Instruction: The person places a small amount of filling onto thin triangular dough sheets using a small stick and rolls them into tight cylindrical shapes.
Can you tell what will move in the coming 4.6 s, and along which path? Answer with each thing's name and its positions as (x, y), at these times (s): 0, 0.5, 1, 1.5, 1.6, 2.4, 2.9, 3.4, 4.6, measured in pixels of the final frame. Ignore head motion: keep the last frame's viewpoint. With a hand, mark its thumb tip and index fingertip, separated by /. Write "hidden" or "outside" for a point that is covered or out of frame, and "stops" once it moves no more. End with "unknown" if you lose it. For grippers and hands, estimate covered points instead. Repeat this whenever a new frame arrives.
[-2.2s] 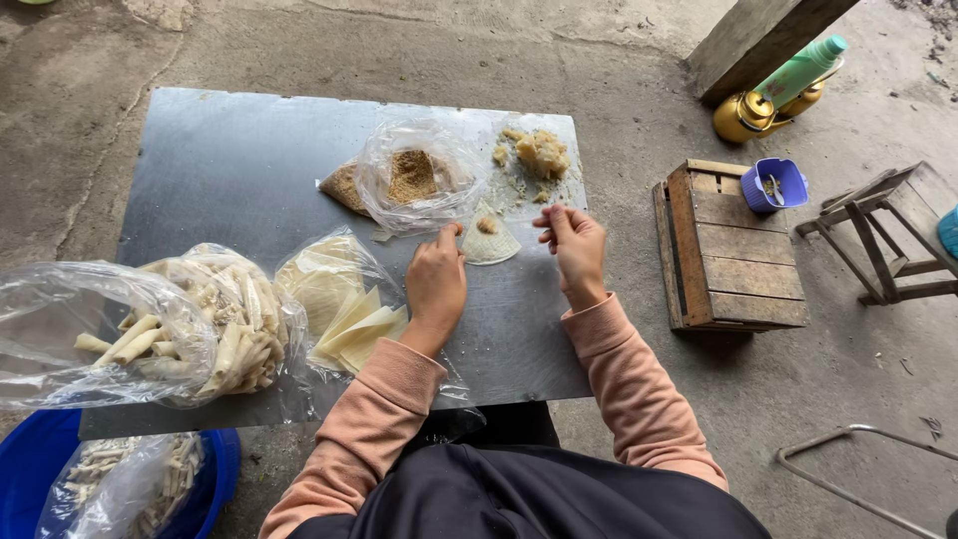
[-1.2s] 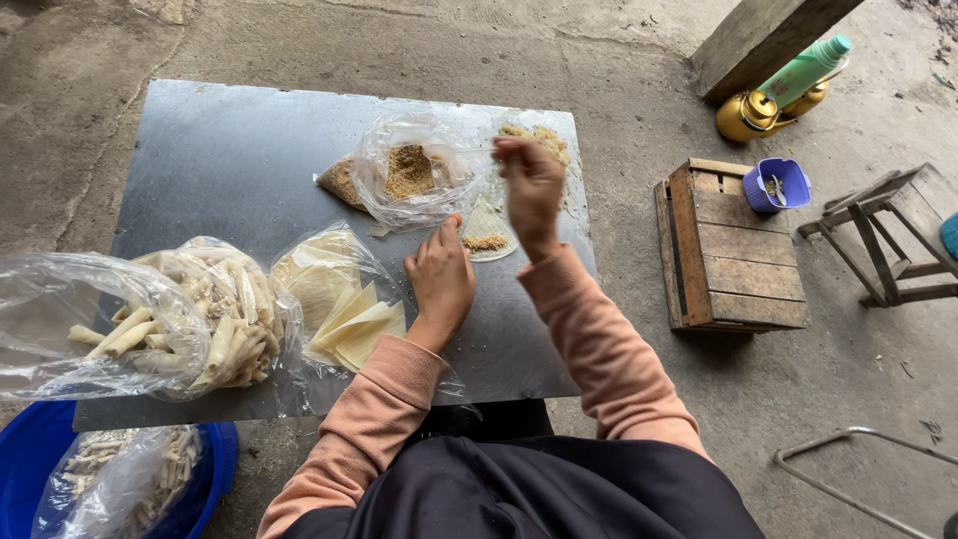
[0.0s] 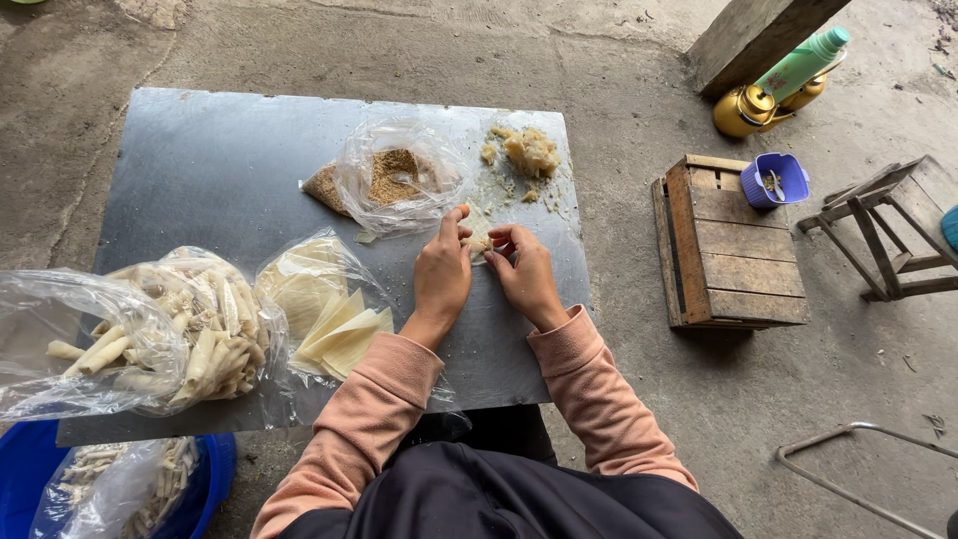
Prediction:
triangular dough sheet with filling: (477, 241) (481, 238) (473, 220) (474, 229) (477, 226) (471, 224) (473, 238) (475, 249) hidden
left hand: (468, 246)/(462, 210) (464, 245)/(474, 217) (468, 230)/(466, 211) (465, 239)/(471, 220) (463, 233)/(469, 218) (463, 225)/(463, 206) (469, 241)/(463, 225) (472, 246)/(469, 234) (102, 312)/(20, 296)
right hand: (486, 253)/(493, 234) (483, 255)/(479, 241) (478, 234)/(477, 229) (484, 250)/(485, 243) (484, 240)/(485, 238) (481, 228)/(487, 222) (483, 241)/(488, 236) (484, 245)/(489, 239) (369, 315)/(363, 281)

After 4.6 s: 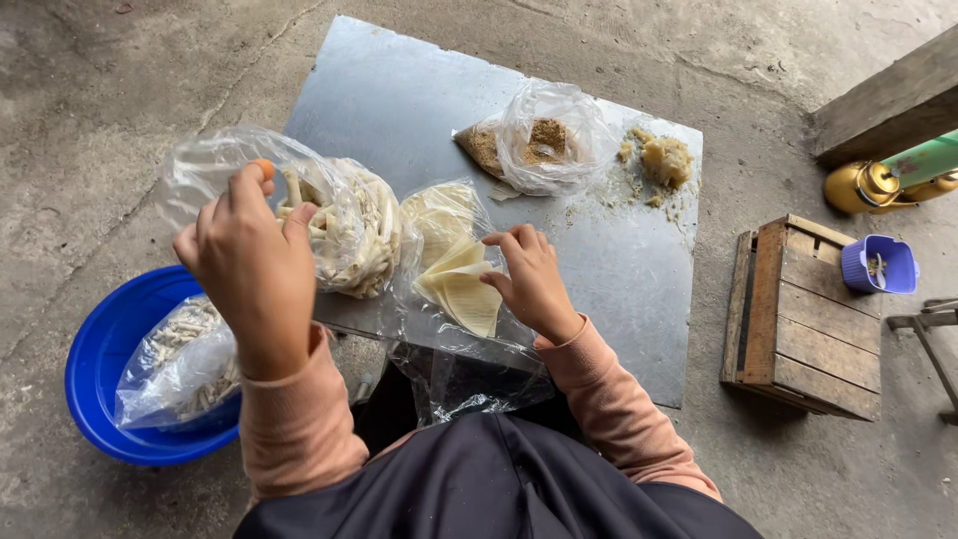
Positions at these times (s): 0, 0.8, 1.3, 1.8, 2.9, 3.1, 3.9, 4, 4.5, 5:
stack of triangular dough sheets: (461, 286) (473, 291) (473, 297) (471, 300) (524, 249) (527, 252) (530, 263) (531, 264) (543, 258) (550, 254)
left hand: (297, 204)/(254, 170) (452, 288)/(447, 246) (459, 300)/(438, 249) (453, 304)/(445, 256) (511, 258)/(515, 239) (523, 263)/(528, 243) (522, 269)/(531, 259) (524, 268)/(533, 258) (521, 246)/(542, 246) (546, 268)/(559, 257)
right hand: (481, 280)/(486, 247) (495, 289)/(495, 275) (492, 281)/(510, 265) (512, 284)/(511, 278) (579, 253)/(582, 222) (573, 288)/(591, 227) (601, 247)/(587, 225) (599, 250)/(585, 229) (584, 264)/(595, 220) (554, 287)/(556, 269)

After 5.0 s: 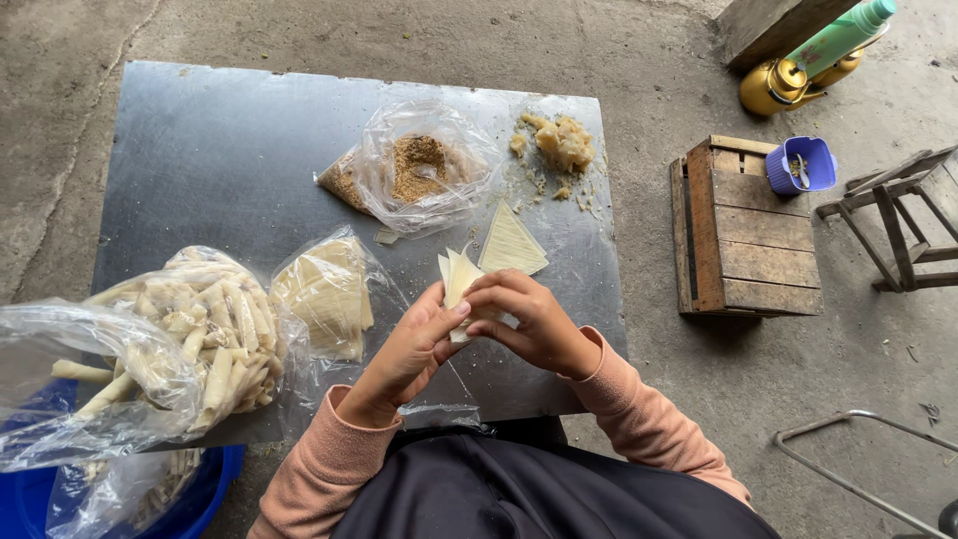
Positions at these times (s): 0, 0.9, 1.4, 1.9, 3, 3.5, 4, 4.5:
triangular dough sheet: hidden (547, 227) (507, 241) (512, 245) hidden hidden hidden hidden
left hand: (460, 302)/(475, 278) (455, 315)/(469, 287) (447, 311)/(461, 285) (464, 310)/(477, 291) (443, 287)/(469, 279) (447, 280)/(476, 286) (463, 303)/(482, 281) (478, 319)/(482, 293)
right hand: (473, 320)/(470, 301) (552, 227)/(545, 221) (514, 273)/(498, 262) (483, 334)/(486, 298) (508, 297)/(504, 266) (478, 320)/(474, 308) (483, 334)/(484, 325) (487, 326)/(490, 310)

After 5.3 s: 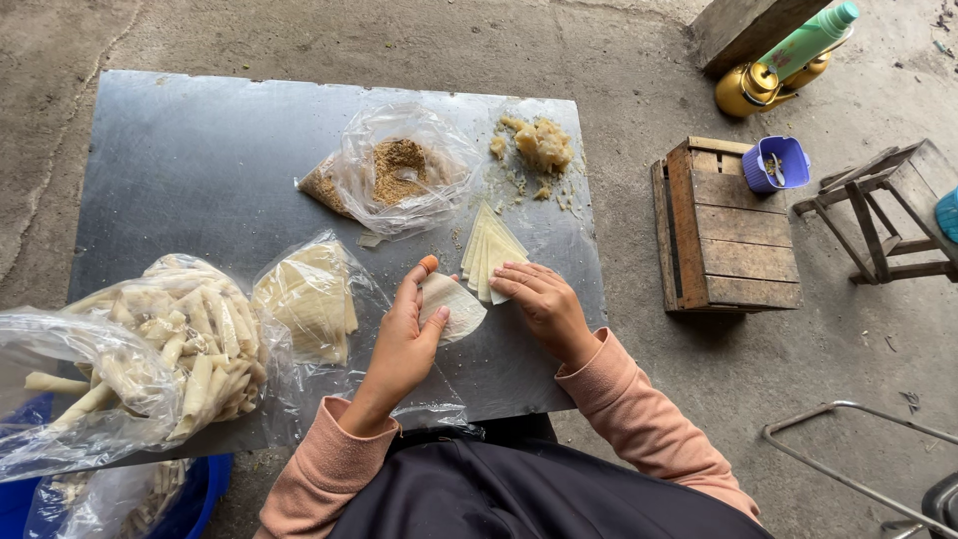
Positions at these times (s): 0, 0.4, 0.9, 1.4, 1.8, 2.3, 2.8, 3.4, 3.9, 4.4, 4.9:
triangular dough sheet: (452, 307) (492, 290) (508, 284) stops
left hand: (445, 309)/(433, 260) (487, 302)/(477, 244) (504, 290)/(479, 231) (495, 285)/(490, 245) (493, 291)/(498, 262) (488, 296)/(497, 269) (483, 297)/(495, 270) (485, 296)/(494, 269) (484, 296)/(493, 271) (485, 297)/(494, 273) (494, 306)/(491, 273)
right hand: (510, 289)/(492, 280) (513, 293)/(509, 266) (520, 275)/(524, 259) (569, 210)/(554, 187) (563, 186)/(552, 175) (530, 257)/(501, 247) (547, 235)/(499, 236) (525, 182)/(474, 189) (544, 190)/(490, 189) (485, 179)/(472, 147) (417, 165)/(411, 154)

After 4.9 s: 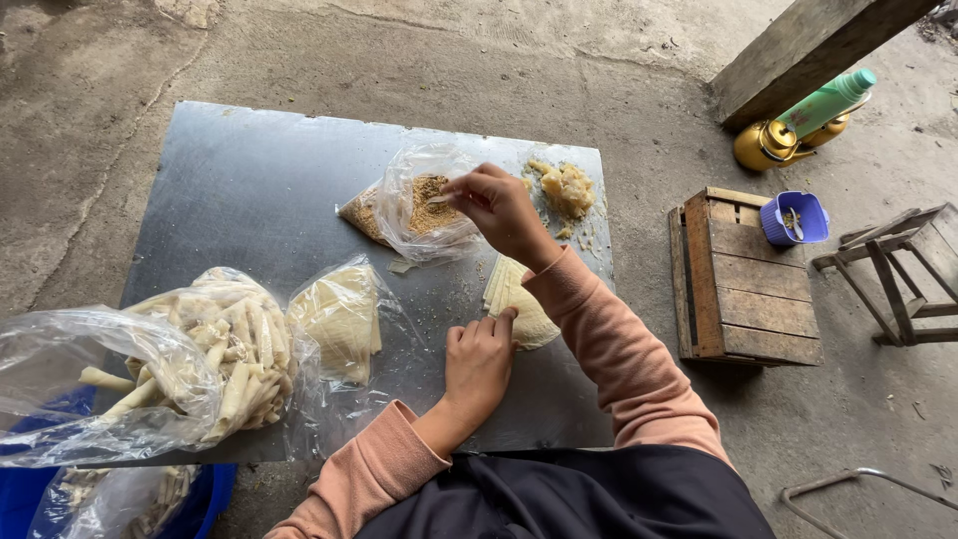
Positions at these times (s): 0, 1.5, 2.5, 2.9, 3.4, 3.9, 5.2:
small stick: (439, 198) (553, 309) (555, 350) (452, 190) hidden hidden hidden
triangular dough sheet: (528, 319) (528, 319) (528, 319) (528, 319) (528, 319) (493, 350) (487, 339)
left hand: (513, 340)/(512, 308) (491, 353)/(479, 314) (463, 364)/(454, 326) (475, 370)/(461, 327) (483, 369)/(466, 325) (487, 368)/(470, 322) (479, 372)/(489, 349)
right hand: (449, 201)/(444, 191) (588, 304)/(580, 298) (587, 349)/(581, 339) (487, 219)/(467, 194) (541, 355)/(536, 339) (528, 378)/(528, 358) (491, 392)/(488, 370)

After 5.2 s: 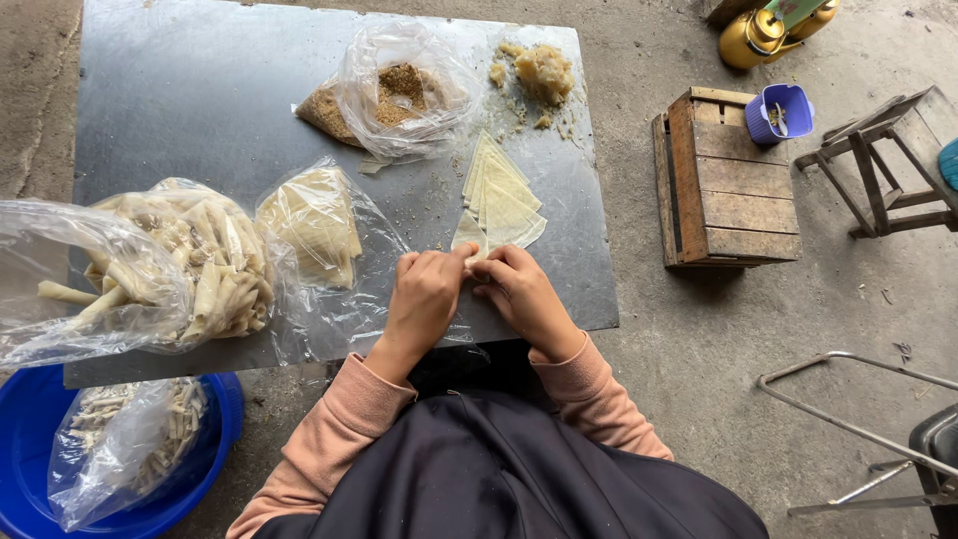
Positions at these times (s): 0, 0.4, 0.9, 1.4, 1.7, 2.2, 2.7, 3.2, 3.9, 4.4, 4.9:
triangular dough sheet: (507, 211) (507, 211) (507, 211) (507, 211) (507, 211) (507, 211) (516, 217) (525, 223) (475, 251) (481, 256) (481, 256)
triangular dough sheet: (472, 244) (469, 235) (470, 248) (470, 246) (476, 249) (474, 243) (464, 207) (426, 208) hidden hidden hidden
left hand: (465, 268)/(473, 243) (465, 255)/(464, 232) (465, 263)/(466, 232) (465, 258)/(456, 230) (467, 262)/(468, 242) (465, 253)/(468, 236) (451, 198)/(432, 150) (423, 226)/(396, 190) (447, 270)/(420, 225) (462, 275)/(443, 231) (456, 273)/(448, 237)
right hand: (479, 287)/(474, 265) (479, 258)/(482, 254) (479, 263)/(486, 255) (475, 262)/(486, 256) (486, 263)/(488, 258) (485, 258)/(485, 254) (458, 200)/(480, 183) (520, 256)/(520, 245) (527, 276)/(466, 256) (517, 246)/(509, 228) (452, 132)/(419, 121)

